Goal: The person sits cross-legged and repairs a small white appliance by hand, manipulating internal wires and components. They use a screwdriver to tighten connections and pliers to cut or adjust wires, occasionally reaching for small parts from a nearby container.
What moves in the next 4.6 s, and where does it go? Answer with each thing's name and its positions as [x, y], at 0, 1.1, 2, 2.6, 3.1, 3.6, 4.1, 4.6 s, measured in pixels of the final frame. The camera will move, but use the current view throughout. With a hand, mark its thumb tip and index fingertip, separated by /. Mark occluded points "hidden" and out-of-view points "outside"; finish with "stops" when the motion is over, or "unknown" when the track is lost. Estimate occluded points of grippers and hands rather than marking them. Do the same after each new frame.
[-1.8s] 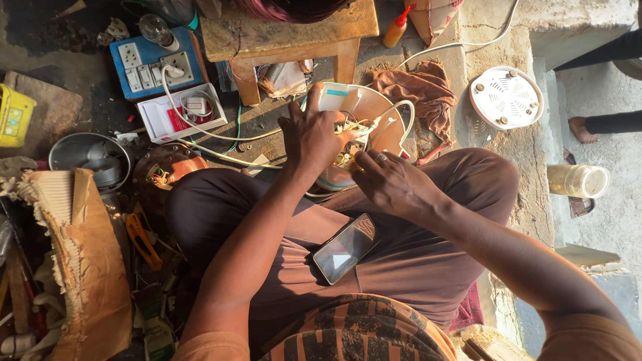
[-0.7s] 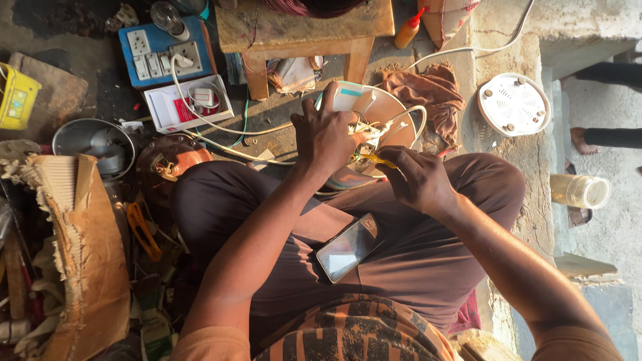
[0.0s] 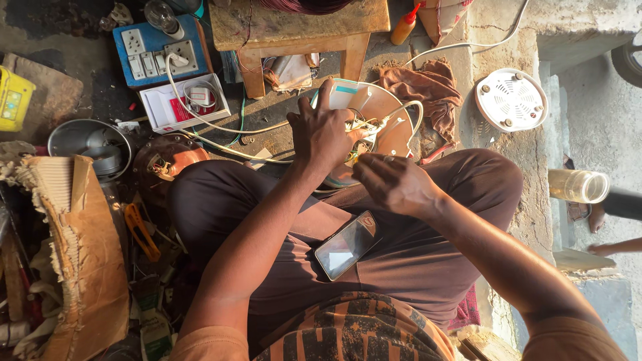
yellow screwdriver: [357, 156] [375, 162] [361, 164] [362, 157] [386, 136] [383, 153] [373, 166] [377, 154]
right hand: [373, 181]/[362, 166] [376, 169]/[380, 157] [362, 181]/[367, 169] [362, 170]/[363, 162] [378, 139]/[378, 134] [385, 156]/[390, 148] [374, 175]/[380, 165] [384, 155]/[386, 147]

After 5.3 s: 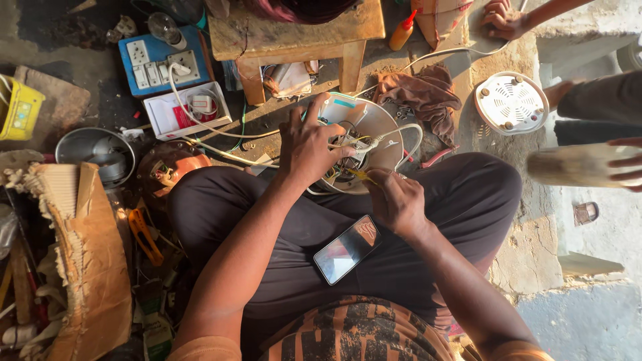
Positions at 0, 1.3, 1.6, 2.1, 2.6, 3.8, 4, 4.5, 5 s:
white appliance housing with wires: [351, 142] [351, 144] [350, 143] [350, 144] [349, 144] [344, 147] [341, 151] [337, 154] [341, 150]
yellow screwdriver: [361, 174] [354, 174] [352, 177] [357, 173] [352, 178] [362, 167] [358, 168] [484, 90] [458, 114]
left hand: [351, 157]/[342, 134] [348, 161]/[340, 138] [348, 160]/[339, 138] [349, 160]/[339, 137] [347, 161]/[338, 138] [336, 179]/[331, 146] [327, 159]/[329, 146] [322, 174]/[332, 144] [338, 177]/[341, 160]
right hand: [366, 181]/[371, 174] [359, 184]/[363, 175] [357, 190]/[359, 183] [365, 182]/[369, 174] [358, 189]/[359, 182] [372, 162]/[373, 157] [367, 166]/[371, 159] [511, 83]/[509, 81] [418, 118]/[414, 114]

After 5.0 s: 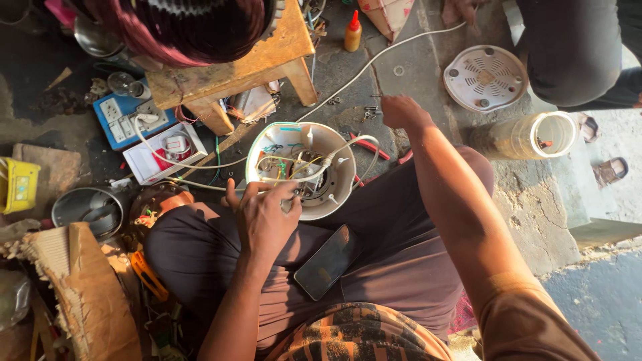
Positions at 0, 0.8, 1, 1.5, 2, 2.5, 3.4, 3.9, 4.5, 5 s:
white appliance housing with wires: [301, 170] [305, 171] [305, 171] [305, 171] [300, 178] [280, 177] [288, 181] [279, 185] stops
yellow screwdriver: [407, 116] [397, 141] stops
left hand: [298, 199]/[296, 183] [248, 116]/[247, 109] [244, 126]/[243, 120] [251, 123]/[250, 117] [270, 137]/[268, 127] [245, 200]/[210, 162] [239, 154]/[244, 142] [230, 193]/[222, 183] [272, 173]/[259, 133] [302, 187]/[250, 133]
right hand: [392, 116]/[388, 112] [391, 113]/[387, 109] [386, 112]/[378, 109] [369, 122]/[371, 110] [382, 117]/[382, 112] [380, 117]/[383, 110] [335, 144]/[330, 138] [286, 166]/[280, 162] [283, 162]/[274, 156] [280, 162]/[266, 156]

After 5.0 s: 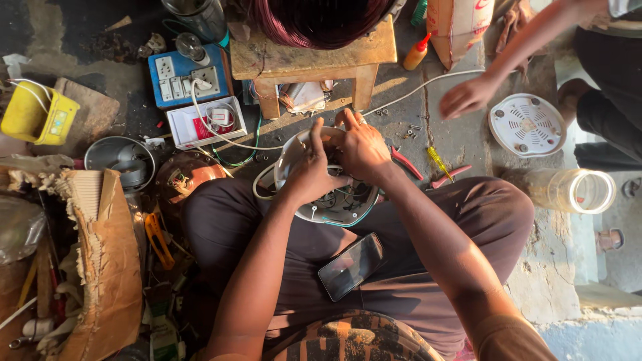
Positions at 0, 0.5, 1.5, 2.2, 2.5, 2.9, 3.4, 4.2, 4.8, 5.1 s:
white appliance housing with wires: [328, 176] [327, 177] [325, 176] [326, 173] [325, 172] [322, 171] [321, 171] [316, 161] [320, 168] [315, 168]
red-handled cutting pliers: [401, 160] [401, 160] [401, 160] [401, 160] [401, 160] [404, 156] [453, 122] [435, 135] [425, 137] [421, 138]
left hand: [350, 181]/[314, 118] [344, 186]/[308, 117] [343, 180]/[311, 116] [344, 167]/[313, 115] [344, 167]/[312, 115] [335, 153]/[309, 116] [329, 145]/[304, 115] [307, 132]/[284, 115] [316, 137]/[296, 114] [311, 138]/[289, 117]
right hand: [336, 152]/[324, 144] [336, 152]/[332, 151] [377, 106]/[367, 110] [433, 133]/[430, 128] [420, 139]/[420, 134] [396, 162]/[397, 154] [438, 137]/[439, 128] [423, 147]/[428, 137] [424, 145]/[430, 136] [416, 152]/[420, 150]

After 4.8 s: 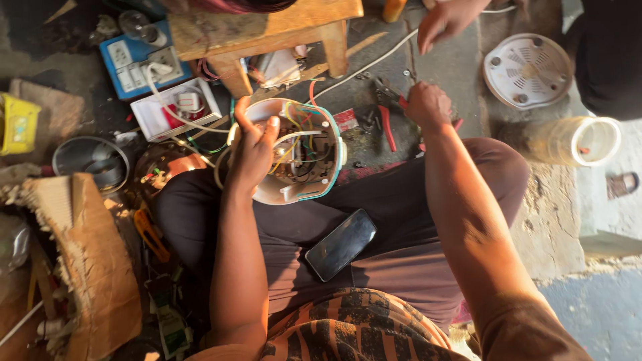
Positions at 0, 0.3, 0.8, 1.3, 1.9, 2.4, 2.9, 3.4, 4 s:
white appliance housing with wires: [286, 151] [280, 153] [285, 148] [286, 148] [281, 144] [279, 148] [283, 148] [293, 147] [271, 143]
red-handled cutting pliers: [389, 107] [383, 110] [390, 111] [382, 114] [382, 109] [399, 92] [399, 95] [398, 94] [404, 90]
left hand: [274, 119]/[250, 95] [267, 121]/[243, 99] [280, 116]/[246, 90] [281, 115]/[249, 88] [263, 112]/[234, 90] [258, 113]/[232, 92] [261, 115]/[238, 92] [282, 117]/[256, 89] [249, 112]/[228, 97]
right hand: [407, 109]/[414, 99] [400, 117]/[404, 115] [386, 96]/[384, 87] [375, 98]/[371, 93] [391, 112]/[396, 104] [403, 89]/[406, 83] [397, 87]/[397, 85] [401, 134]/[408, 131] [402, 81]/[404, 87]

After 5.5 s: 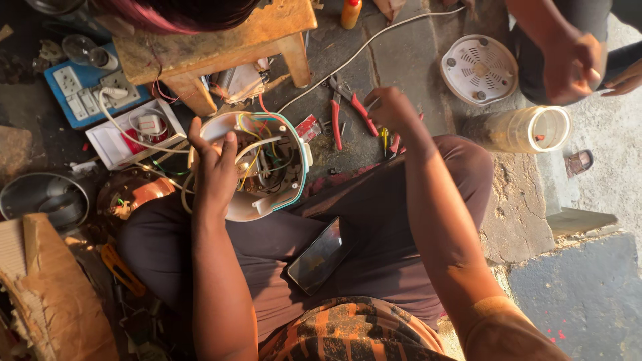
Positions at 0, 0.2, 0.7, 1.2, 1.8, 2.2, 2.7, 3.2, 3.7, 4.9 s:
white appliance housing with wires: [251, 166] [253, 168] [257, 164] [272, 158] [249, 168] [243, 162] [245, 153] [254, 148] stops
brown cloth rag: outside outside outside outside outside outside [401, 53] [397, 54] [392, 48] [400, 46]
left hand: [231, 135]/[196, 119] [234, 136]/[199, 118] [238, 135]/[227, 115] [315, 137]/[263, 104] [256, 140]/[216, 117] [239, 135]/[199, 111] [227, 124]/[184, 104] [245, 122]/[194, 102] stops
right hand: [374, 115]/[368, 102] [358, 98]/[354, 90] [346, 102]/[341, 102] [332, 112]/[330, 111] [334, 123]/[330, 120] [352, 113]/[349, 106] [369, 107]/[367, 93] [450, 69]/[458, 69] [378, 97]/[370, 88] [395, 78]/[397, 70]

